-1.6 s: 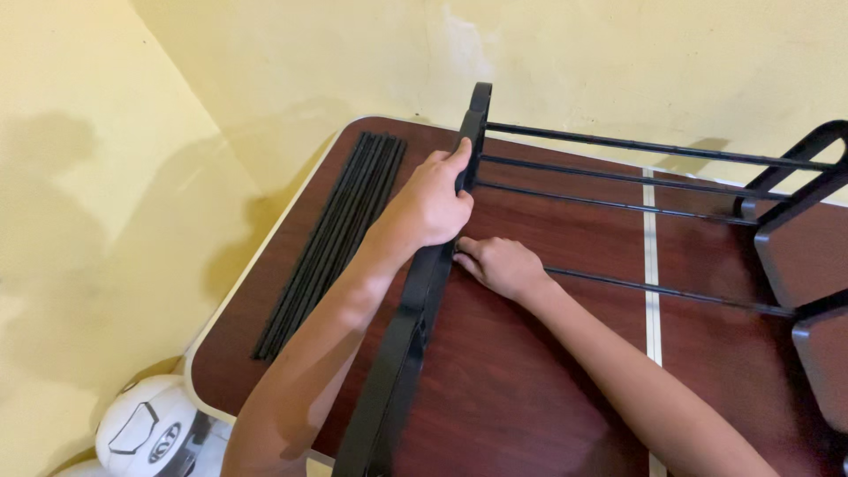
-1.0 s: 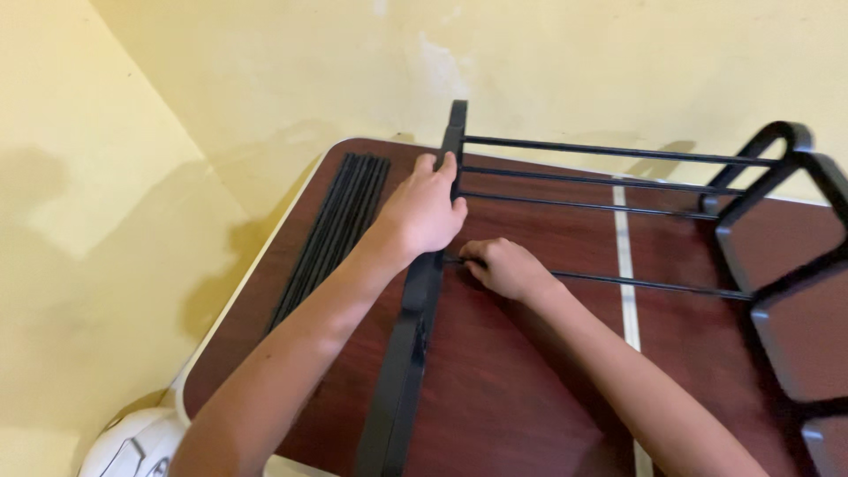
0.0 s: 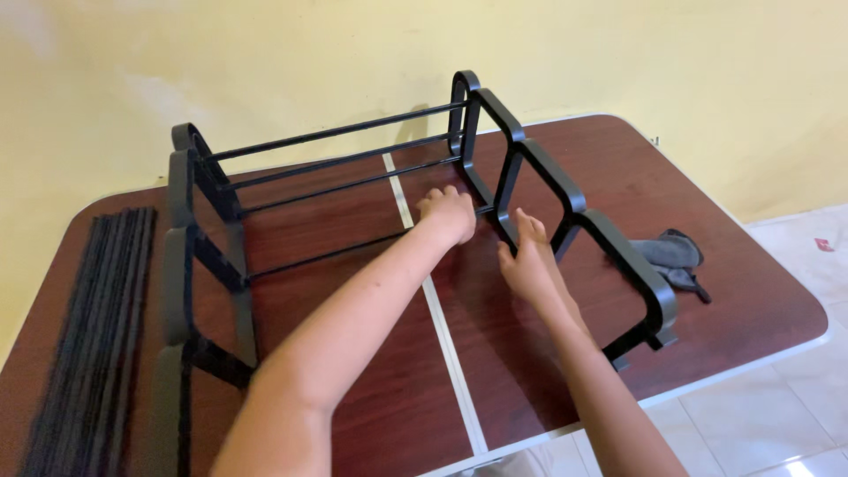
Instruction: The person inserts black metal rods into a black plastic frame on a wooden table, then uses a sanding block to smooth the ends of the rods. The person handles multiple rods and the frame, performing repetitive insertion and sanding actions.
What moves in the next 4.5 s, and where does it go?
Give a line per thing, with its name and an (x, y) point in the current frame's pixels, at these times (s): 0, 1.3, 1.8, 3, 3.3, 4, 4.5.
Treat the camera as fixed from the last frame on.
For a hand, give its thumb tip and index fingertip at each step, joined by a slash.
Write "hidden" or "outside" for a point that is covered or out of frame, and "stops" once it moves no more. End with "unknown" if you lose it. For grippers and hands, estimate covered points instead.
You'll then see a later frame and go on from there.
black metal rod: (371, 244) (374, 257) (427, 252) (376, 259) (379, 255) (375, 256) (429, 244)
black plastic side frame: (563, 228) (571, 245) (582, 252) (587, 250) (584, 257) stops
left hand: (459, 227)/(458, 203) (496, 225)/(480, 232) (499, 231)/(503, 243) (515, 221)/(497, 230) (506, 225)/(490, 235) (502, 227)/(486, 234) (501, 235)/(498, 248)
right hand: (502, 246)/(521, 208) (512, 203)/(527, 177) (516, 205)/(532, 183) (522, 201)/(537, 178) stops

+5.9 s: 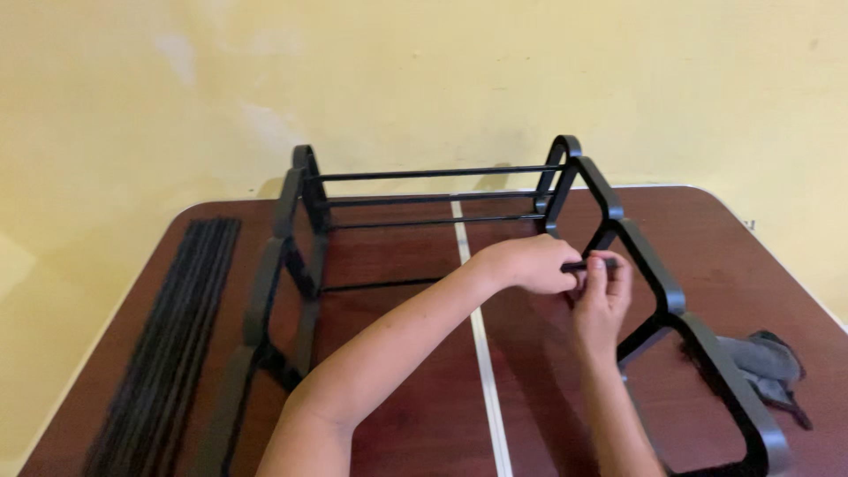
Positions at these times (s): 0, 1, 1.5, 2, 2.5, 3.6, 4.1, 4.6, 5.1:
black metal rod: (437, 280) (259, 265) (64, 312) (74, 341) (96, 346) hidden hidden hidden hidden
black metal rod: (441, 172) (441, 172) (441, 172) (441, 172) (441, 172) (454, 183) (451, 181) (458, 181) (457, 183)
black plastic side frame: (272, 351) (272, 351) (272, 351) (272, 351) (272, 351) (276, 300) (282, 298) (285, 299) (280, 312)
left hand: (574, 282)/(574, 285) (107, 330)/(130, 295) (27, 428)/(22, 400) (51, 400)/(53, 390) (77, 387)/(84, 386) (293, 166)/(285, 142) (292, 176)/(285, 150) stops
right hand: (596, 259)/(593, 257) (438, 204)/(440, 212) (233, 205)/(224, 176) (287, 257)/(275, 256) (318, 315)/(306, 321) (325, 180)/(329, 183) (314, 192)/(308, 181) (308, 189)/(317, 186) (338, 194)/(339, 184)

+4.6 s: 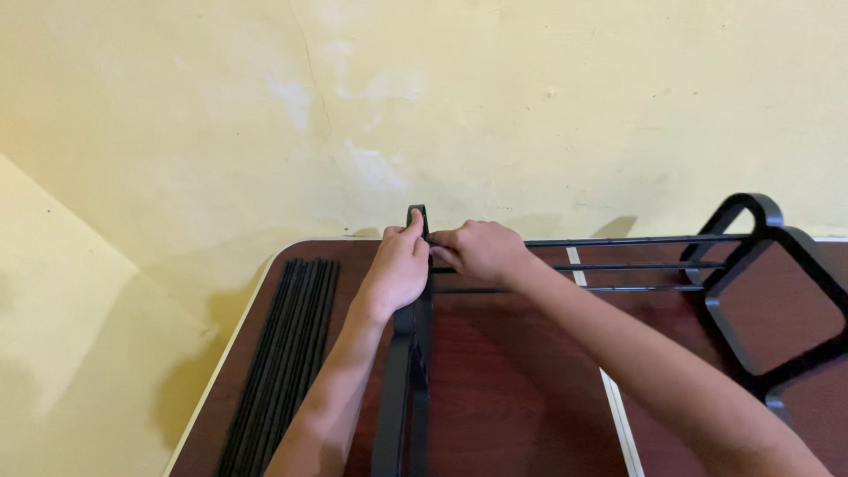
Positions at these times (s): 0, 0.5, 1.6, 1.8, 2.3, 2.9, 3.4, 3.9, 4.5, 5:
black metal rod: (590, 242) (587, 244) (531, 233) (524, 237) (517, 250) (518, 258) (499, 266) (524, 264) (516, 268) (505, 266)
black plastic side frame: (407, 371) (403, 388) (417, 364) stops
black plastic side frame: (808, 360) (808, 360) outside outside outside outside outside outside outside outside
left hand: (421, 237)/(417, 210) (423, 237)/(413, 212) (712, 261)/(712, 245) (720, 255)/(722, 248) (745, 263)/(721, 265) (744, 262)/(718, 260) (752, 259)/(721, 261) (745, 267)/(713, 265) (754, 270)/(720, 271) (738, 260)/(695, 268)
right hand: (434, 254)/(440, 248) (468, 263)/(468, 251) (785, 295)/(794, 271) (800, 267)/(821, 249) (816, 280)/(831, 256) (815, 279)/(827, 255) (819, 279)/(829, 252) (820, 281)/(832, 254) (823, 283)/(832, 258) (818, 287)/(826, 259)

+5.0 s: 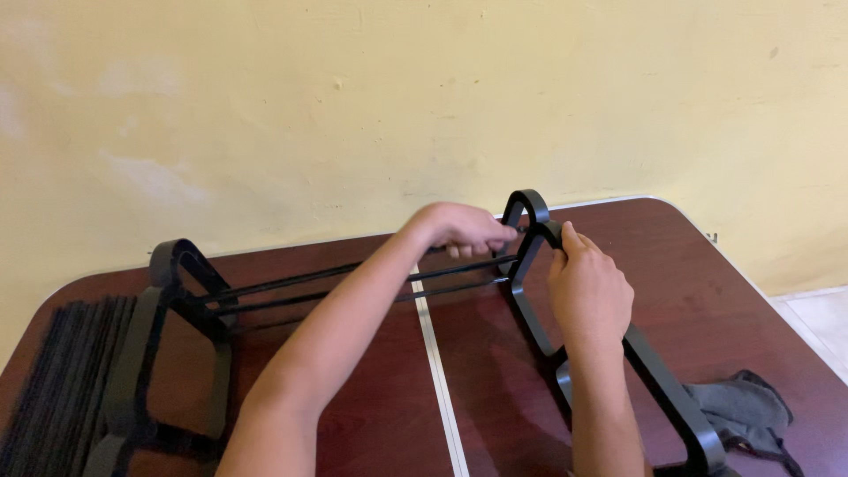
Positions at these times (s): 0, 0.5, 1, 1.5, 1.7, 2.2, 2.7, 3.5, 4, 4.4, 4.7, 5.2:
black metal rod: (347, 268) (422, 248) (425, 206) outside outside outside outside hidden hidden hidden hidden hidden
black metal rod: (325, 294) (325, 294) (325, 294) (325, 294) (325, 294) (325, 294) (325, 294) (325, 294) (368, 283) (379, 276) (392, 284) (387, 295)
black plastic side frame: (162, 437) (162, 437) (162, 437) (162, 437) (162, 437) (162, 437) (162, 437) (162, 437) outside outside outside outside
black plastic side frame: (643, 382) (509, 365) stops
left hand: (516, 236)/(484, 248) (555, 239)/(545, 214) (404, 211)/(403, 203) outside outside outside outside outside (188, 286)/(166, 247) (191, 292)/(167, 247) (187, 291)/(168, 248) (193, 285)/(170, 247)
right hand: (561, 253)/(566, 227) (555, 245)/(582, 192) (591, 243)/(585, 229) (228, 300)/(208, 240) (136, 378)/(89, 327) (175, 409)/(133, 387) (203, 424)/(164, 405) (235, 409)/(220, 397) (233, 310)/(226, 298) (245, 302)/(246, 296) (255, 314)/(266, 304) (249, 334)/(260, 315)

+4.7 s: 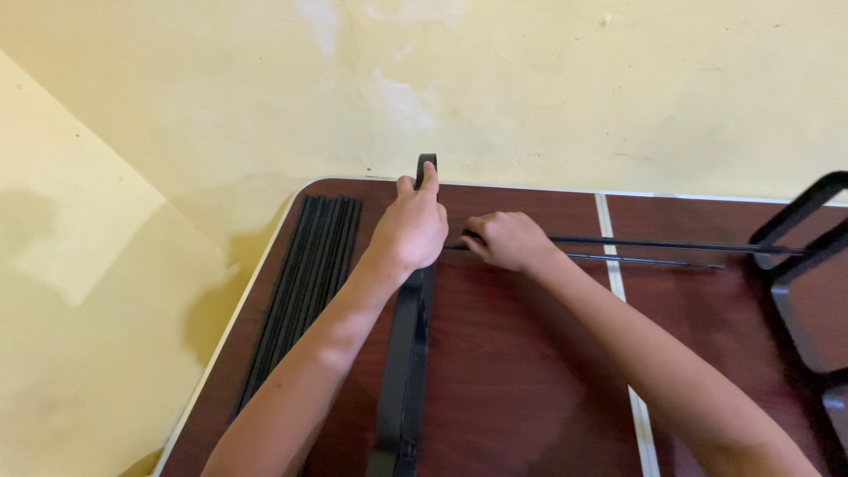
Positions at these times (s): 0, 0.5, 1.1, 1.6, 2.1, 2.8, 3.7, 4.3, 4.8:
black metal rod: (629, 242) (612, 251) (599, 258) (611, 268) (548, 264) (570, 269) (647, 216) (713, 232) (604, 219)
black plastic side frame: (403, 371) (411, 393) (409, 416) (503, 310) stops
black plastic side frame: (819, 371) (819, 371) (819, 371) (819, 371) outside outside outside outside outside
left hand: (436, 204)/(423, 164) (446, 199)/(427, 162) (446, 210)/(434, 161) (603, 231)/(592, 200) (753, 244)/(748, 222) (791, 260)/(783, 254) outside outside (767, 101)/(757, 116)
right hand: (465, 241)/(473, 235) (454, 258)/(464, 244) (505, 276)/(501, 255) (691, 305)/(698, 288) outside outside outside outside outside

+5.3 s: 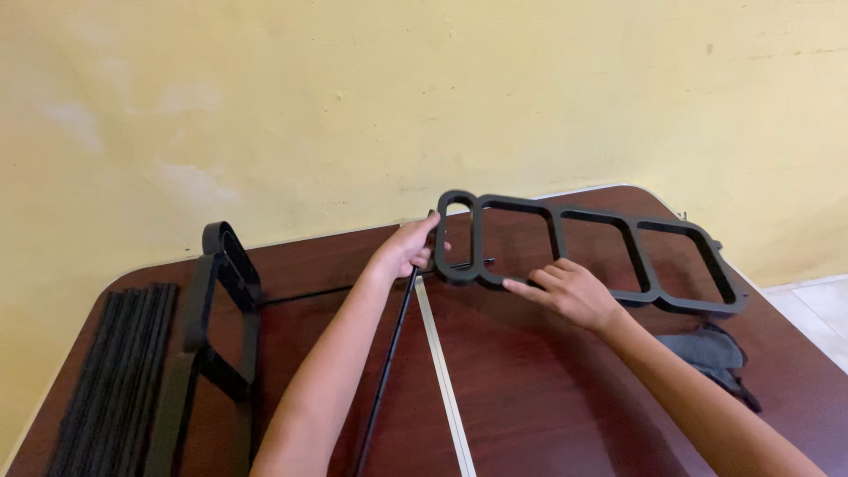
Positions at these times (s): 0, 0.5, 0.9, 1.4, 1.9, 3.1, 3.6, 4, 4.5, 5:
black metal rod: (394, 344) (399, 349) (402, 333) (458, 227) (387, 325) (51, 432) (80, 404) (77, 405) (108, 367) (108, 367)
black metal rod: (347, 289) (347, 289) (347, 289) (347, 289) (347, 289) (347, 289) (347, 289) (347, 289) (358, 273) (359, 265)
black plastic side frame: (212, 364) (212, 364) (212, 364) (212, 364) (212, 364) (212, 364) (212, 364) (212, 364) (167, 419) (149, 403)
black plastic side frame: (583, 254) (587, 263) (598, 285) (591, 292) (488, 302) stops
left hand: (435, 217)/(441, 235) (448, 250)/(446, 259) (462, 256)/(451, 265) (462, 230)/(463, 243) (394, 160)/(387, 161) (124, 430)/(118, 427) (125, 408)/(131, 409) (122, 413)/(116, 417) (231, 298)/(232, 285) (229, 302)/(232, 294)
right hand: (546, 288)/(502, 277) (543, 311)/(538, 287) (562, 347)/(572, 321) (541, 348)/(538, 313) (387, 280)/(380, 260) (174, 339)/(165, 348) (278, 392)/(277, 398) (307, 362)/(309, 368) (255, 301)/(259, 296) (255, 302)/(251, 290)

